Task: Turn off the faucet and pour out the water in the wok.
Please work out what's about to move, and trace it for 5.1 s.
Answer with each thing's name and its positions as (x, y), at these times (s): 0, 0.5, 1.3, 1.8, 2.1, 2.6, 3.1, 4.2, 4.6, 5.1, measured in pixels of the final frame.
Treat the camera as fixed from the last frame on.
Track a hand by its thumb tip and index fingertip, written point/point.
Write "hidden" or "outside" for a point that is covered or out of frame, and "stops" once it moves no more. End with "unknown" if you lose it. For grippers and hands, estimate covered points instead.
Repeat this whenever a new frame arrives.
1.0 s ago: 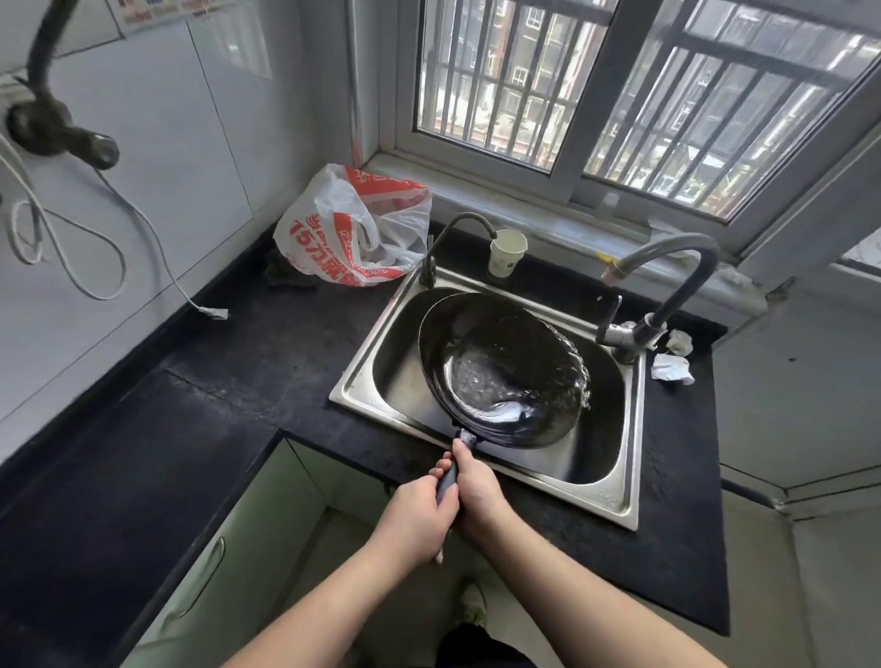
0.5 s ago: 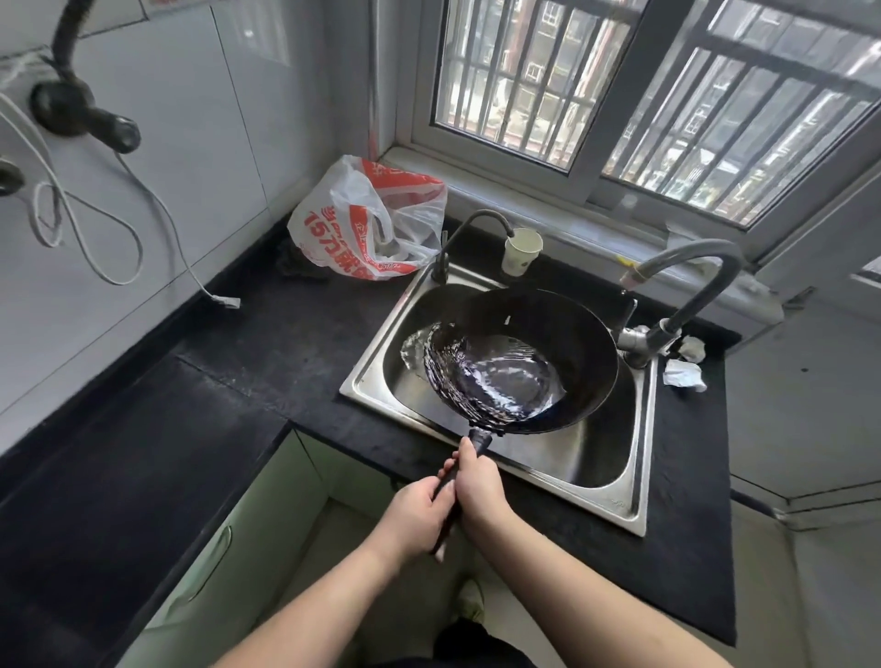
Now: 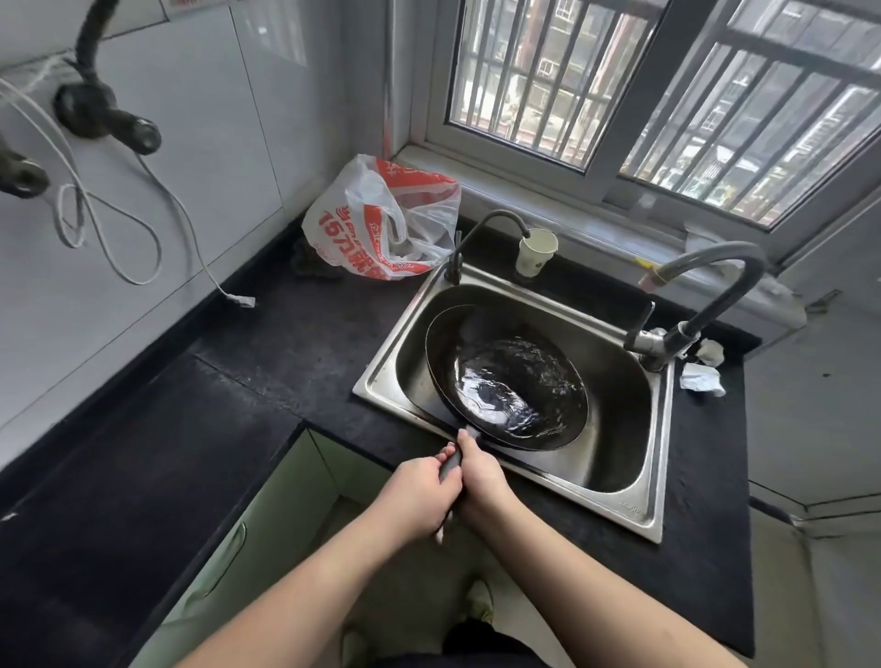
black wok: (505, 376) (504, 362) (524, 326) (535, 318) (533, 325) (537, 315) (581, 283) (562, 296) (592, 281) (658, 285)
left hand: (455, 462)/(444, 466) (448, 470)/(430, 472) (451, 481)/(453, 484) (454, 486)/(447, 484) (464, 495)/(452, 490) (462, 497)/(453, 490) (473, 499)/(466, 479) (462, 524)/(461, 518) (475, 523)/(469, 527) (540, 533)/(534, 544)
right hand: (459, 434)/(452, 451) (433, 422)/(440, 449) (440, 431)/(444, 444) (440, 430)/(444, 445) (451, 439)/(450, 456) (451, 443)/(449, 461) (460, 429)/(462, 450) (451, 453)/(452, 475) (465, 446)/(465, 467) (516, 454)/(518, 477)

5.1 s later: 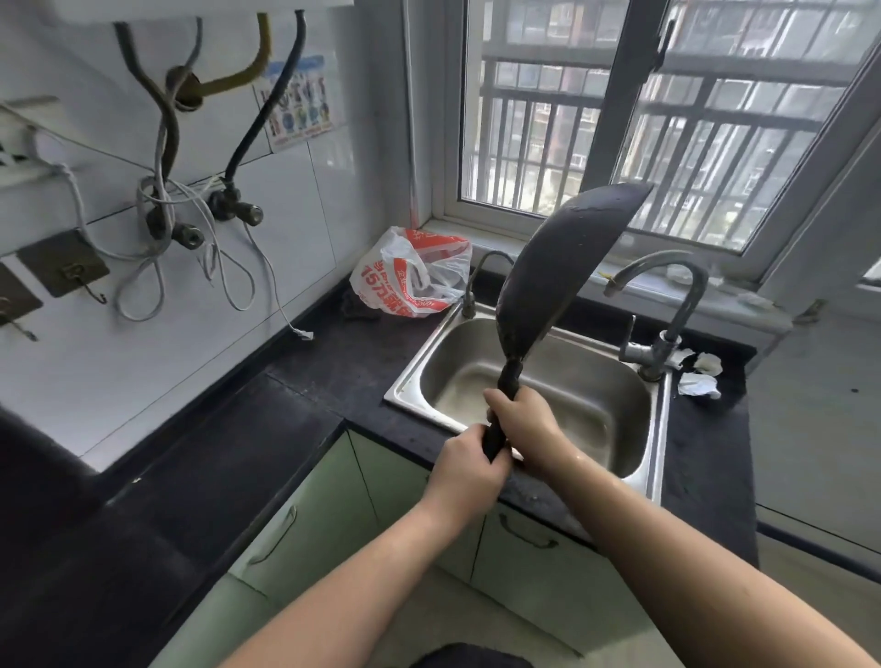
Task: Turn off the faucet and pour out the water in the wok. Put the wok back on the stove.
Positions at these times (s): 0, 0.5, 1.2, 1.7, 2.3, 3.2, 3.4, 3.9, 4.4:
black wok: (564, 262) (579, 271) (469, 370) (369, 434) outside hidden hidden hidden hidden
left hand: (504, 447)/(499, 454) (549, 456)/(544, 478) (484, 547)/(488, 569) (410, 664)/outside outside unknown
right hand: (488, 397)/(490, 412) (527, 388)/(517, 413) (451, 472)/(450, 500) (356, 589)/(377, 618) outside unknown

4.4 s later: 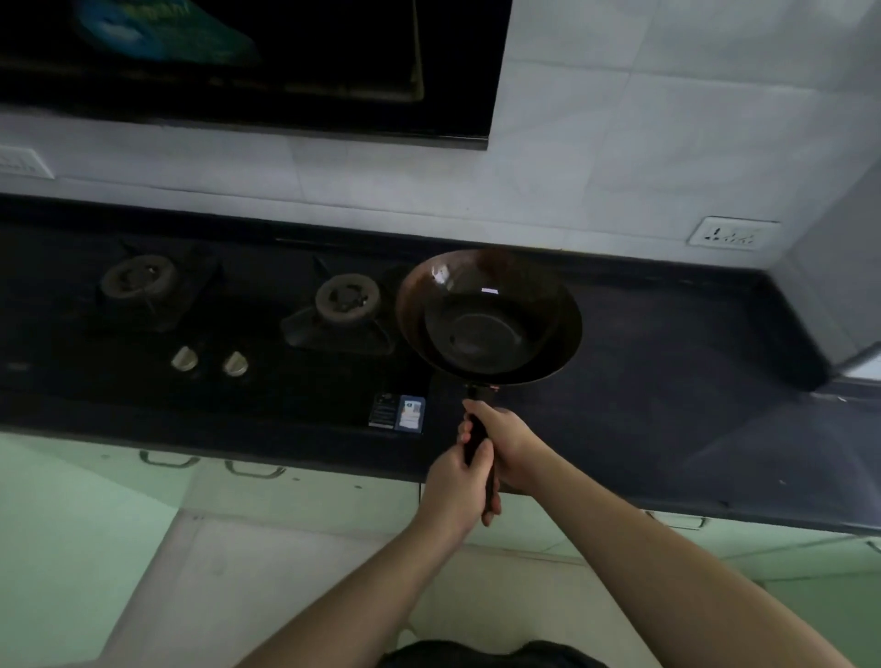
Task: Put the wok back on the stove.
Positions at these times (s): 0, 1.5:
left hand: (487, 441)/(493, 468) (503, 435)/(505, 450)

